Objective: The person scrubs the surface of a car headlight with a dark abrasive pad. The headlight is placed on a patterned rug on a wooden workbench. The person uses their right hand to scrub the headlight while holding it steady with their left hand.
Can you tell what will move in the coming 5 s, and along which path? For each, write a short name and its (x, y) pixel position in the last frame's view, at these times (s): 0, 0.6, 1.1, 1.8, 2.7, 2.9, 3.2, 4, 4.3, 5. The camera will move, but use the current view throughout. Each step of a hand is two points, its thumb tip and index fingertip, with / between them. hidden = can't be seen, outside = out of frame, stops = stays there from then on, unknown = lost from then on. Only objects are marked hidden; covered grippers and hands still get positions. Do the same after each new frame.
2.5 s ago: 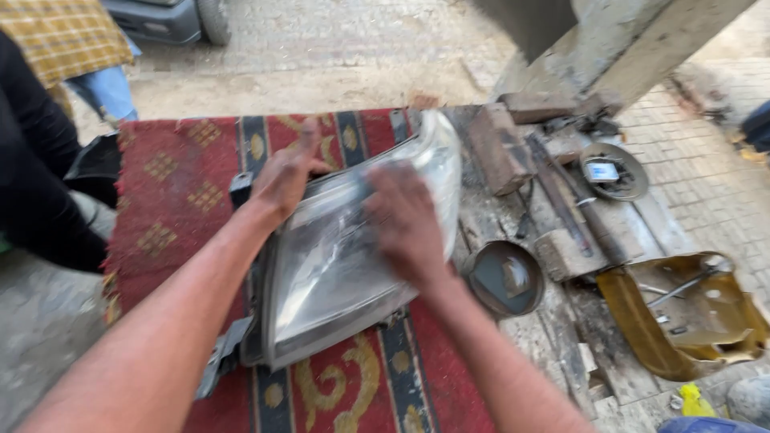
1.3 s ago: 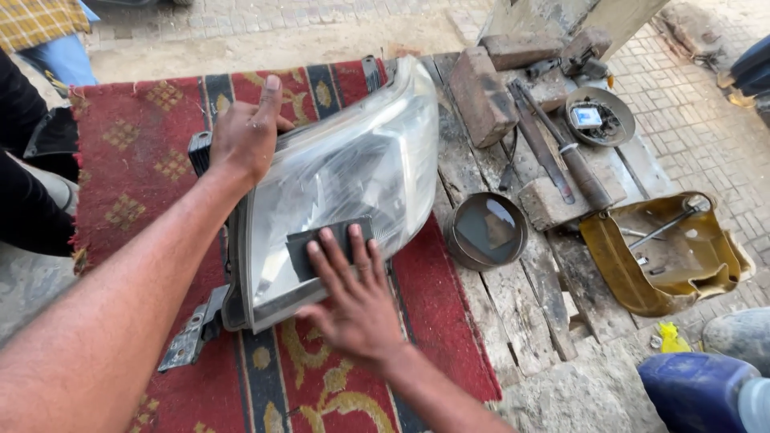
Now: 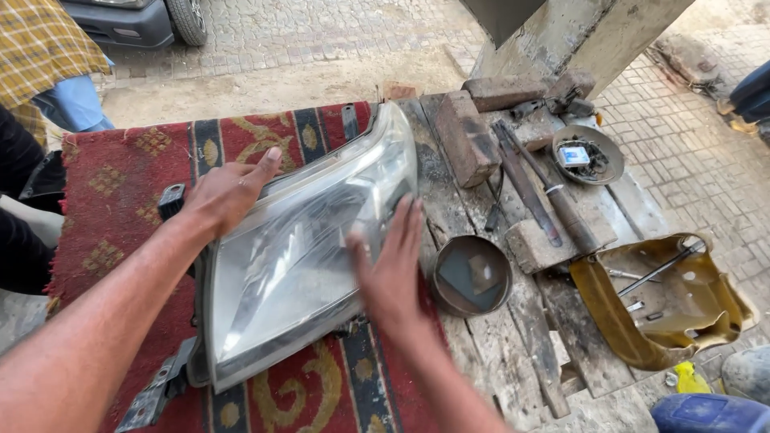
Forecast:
dark abrasive pad: (397, 214) (380, 124) (383, 138) (386, 163) (344, 203) (236, 319) (299, 291) (353, 243) (360, 267) (395, 236)
left hand: (279, 147)/(278, 172) (289, 158)/(277, 180) (286, 158)/(275, 183) (272, 135)/(277, 178) (252, 142)/(283, 175) (250, 151)/(281, 178) (275, 145)/(292, 173) (269, 158)/(265, 208) (269, 159)/(251, 202) (281, 174)/(276, 172)
right hand: (349, 233)/(407, 194) (375, 127)/(370, 138) (408, 83)/(388, 127) (355, 184)/(383, 142) (324, 234)/(351, 187) (177, 414)/(213, 324) (233, 382)/(295, 288) (309, 304)/(355, 231) (319, 312)/(375, 253) (347, 281)/(394, 234)

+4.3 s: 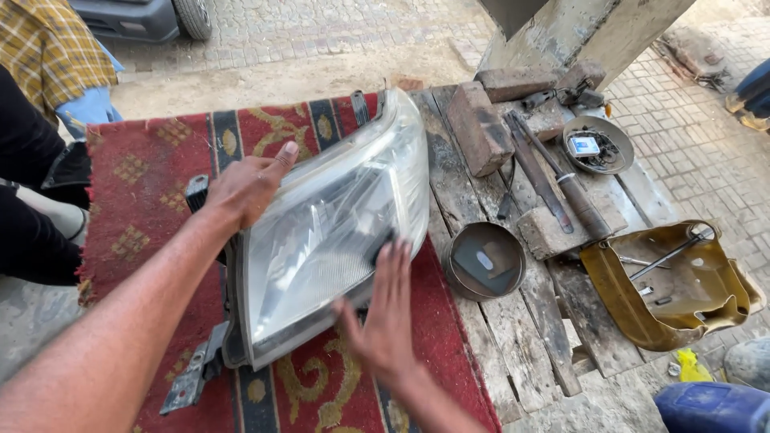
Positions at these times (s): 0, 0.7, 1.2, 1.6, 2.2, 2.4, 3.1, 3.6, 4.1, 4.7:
dark abrasive pad: (385, 250) (418, 220) (410, 166) (402, 120) (399, 94) (397, 108) hidden hidden (402, 117) (360, 160)
left hand: (293, 146)/(276, 189) (306, 160)/(298, 159) (304, 164)/(296, 161) (303, 167)/(296, 165) (303, 160)/(295, 158) (304, 162)/(298, 159) (302, 167)/(296, 160) (304, 165)/(295, 160) (305, 165)/(300, 157) (302, 150)/(304, 149)
right hand: (348, 292)/(397, 237) (375, 262)/(416, 219) (409, 112)/(431, 108) (383, 153)/(401, 120) (388, 86)/(399, 92) (383, 127)/(389, 115) (426, 58)/(407, 88) (422, 158)/(433, 170) (379, 136)/(403, 111) (330, 200)/(344, 148)

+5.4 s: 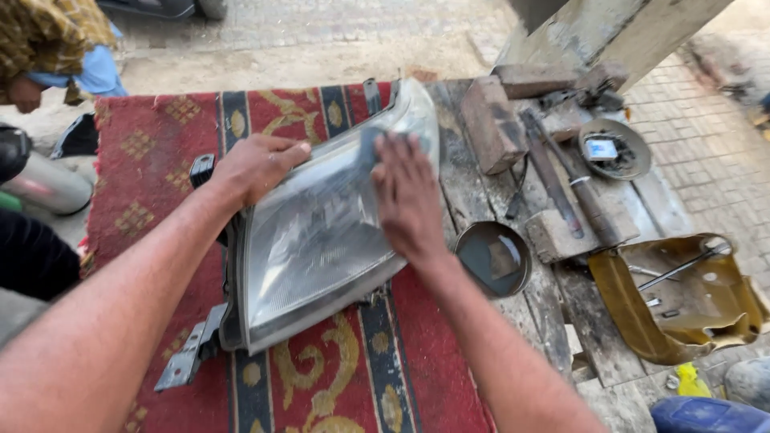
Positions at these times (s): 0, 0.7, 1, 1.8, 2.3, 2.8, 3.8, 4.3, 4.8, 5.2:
dark abrasive pad: (385, 149) (392, 144) (360, 170) (366, 169) (345, 228) (406, 193) (420, 170) (407, 121) (373, 158) (373, 154)
left hand: (309, 143)/(305, 137) (305, 140)/(297, 146) (301, 124)/(301, 141) (300, 126)/(301, 142) (296, 118)/(303, 148) (306, 127)/(305, 151) (307, 128)/(299, 149) (307, 133)/(298, 154) (283, 131)/(283, 164) (283, 143)/(266, 170)
right hand: (373, 174)/(378, 137) (371, 168)/(387, 132) (328, 202)/(342, 152) (329, 201)/(352, 149) (300, 290)/(324, 223) (372, 226)/(406, 178) (385, 179)/(418, 145) (403, 138)/(393, 123) (358, 184)/(351, 146) (364, 180)/(363, 147)

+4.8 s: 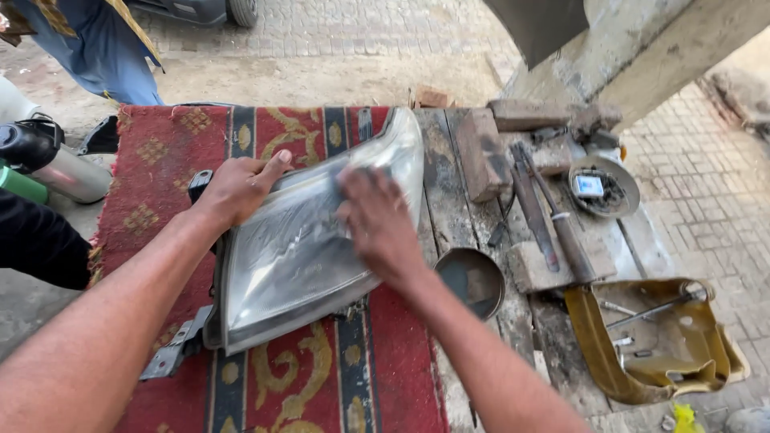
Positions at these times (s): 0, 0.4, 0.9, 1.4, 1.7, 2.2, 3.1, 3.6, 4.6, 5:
dark abrasive pad: (357, 185) (359, 182) (316, 206) (308, 233) (271, 297) (397, 200) (370, 214) (377, 170) (396, 166) (365, 143)
left hand: (278, 154)/(278, 182) (278, 164)/(262, 186) (268, 171)/(270, 195) (268, 174)/(266, 203) (262, 171)/(257, 216) (270, 175)/(263, 202) (259, 178)/(268, 193) (259, 177)/(257, 173) (256, 174)/(260, 178) (237, 182)/(240, 190)
right hand: (341, 209)/(339, 172) (348, 205)/(350, 174) (268, 233)/(290, 185) (273, 278)/(293, 220) (258, 348)/(258, 288) (365, 223)/(406, 191) (324, 247)/(364, 193) (339, 193)/(373, 160) (370, 179)/(397, 153) (333, 165)/(361, 137)

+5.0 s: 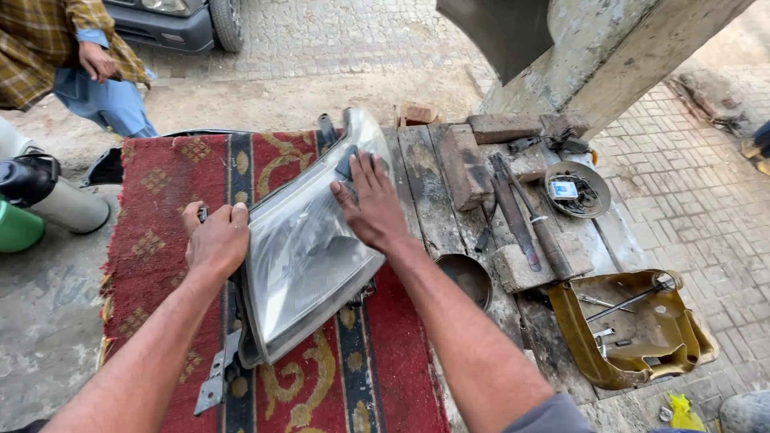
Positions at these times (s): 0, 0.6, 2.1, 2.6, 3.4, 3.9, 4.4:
dark abrasive pad: (354, 164) (283, 227) (331, 247) (323, 254) (374, 209) (368, 199) (365, 201)
left hand: (239, 206)/(241, 213) (244, 206)/(243, 219) (242, 189)/(241, 204) (235, 183)/(235, 205) (232, 184)/(229, 207) (226, 182)/(224, 214) (226, 183)/(226, 214)
right hand: (327, 186)/(350, 158) (263, 264)/(255, 221) (300, 292)/(320, 242) (287, 315)/(306, 255) (352, 224)/(377, 196) (341, 224)/(371, 192) (339, 221)/(353, 196)

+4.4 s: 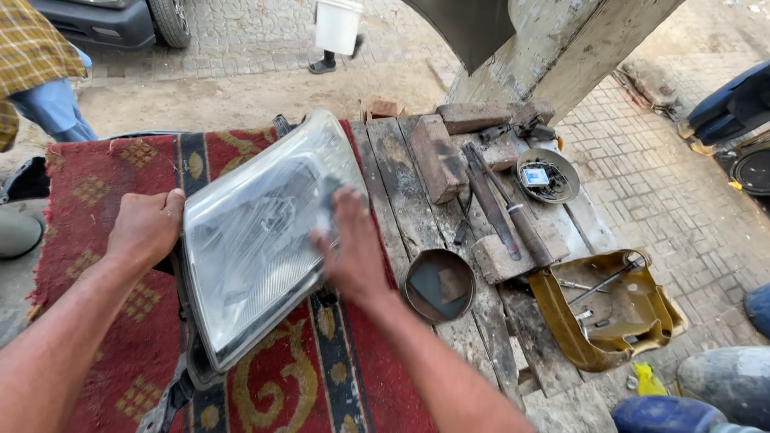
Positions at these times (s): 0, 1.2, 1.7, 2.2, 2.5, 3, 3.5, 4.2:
dark abrasive pad: (337, 198) (323, 160) (311, 211) (318, 197) (322, 187) (297, 246) (329, 214) (332, 222)
left hand: (176, 187)/(179, 223) (181, 191)/(186, 202) (174, 184)/(177, 228) (173, 180)/(177, 216) (175, 185)/(185, 219) (176, 187)/(185, 214) (175, 187)/(177, 235) (183, 225)/(193, 204)
right hand: (310, 222)/(324, 194) (298, 184)/(320, 153) (292, 254)/(311, 199) (278, 239)/(320, 183) (288, 231)/(329, 178) (285, 305)/(290, 238) (293, 263)/(320, 208) (299, 262)/(319, 216)

